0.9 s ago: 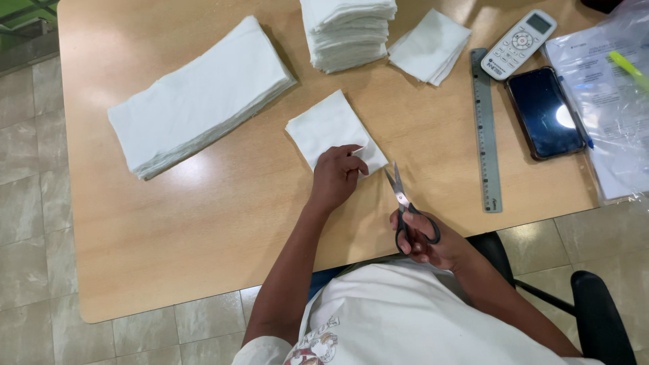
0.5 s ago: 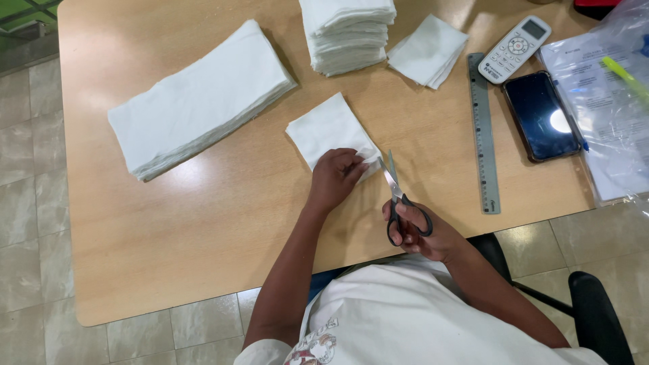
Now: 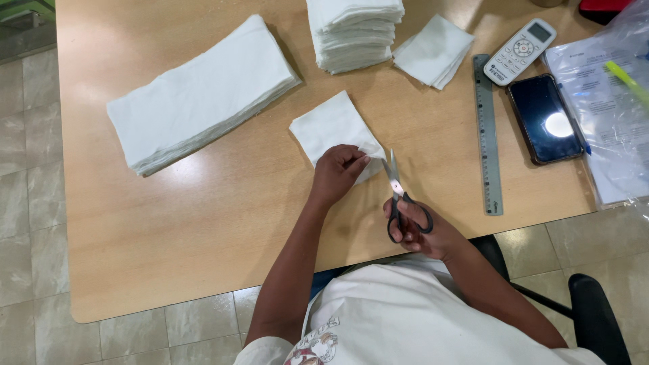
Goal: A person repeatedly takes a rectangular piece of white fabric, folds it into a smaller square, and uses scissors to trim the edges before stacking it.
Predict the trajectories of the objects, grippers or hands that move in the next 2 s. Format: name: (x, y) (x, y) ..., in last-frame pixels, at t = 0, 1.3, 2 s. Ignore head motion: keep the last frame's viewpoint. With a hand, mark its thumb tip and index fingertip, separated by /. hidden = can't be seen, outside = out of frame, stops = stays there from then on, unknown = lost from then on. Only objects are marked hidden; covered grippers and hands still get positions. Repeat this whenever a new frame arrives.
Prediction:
black-handled scissors: (400, 195) (396, 184) (393, 181)
right hand: (399, 202)/(387, 214) (397, 180)/(382, 199) (394, 175)/(381, 192)

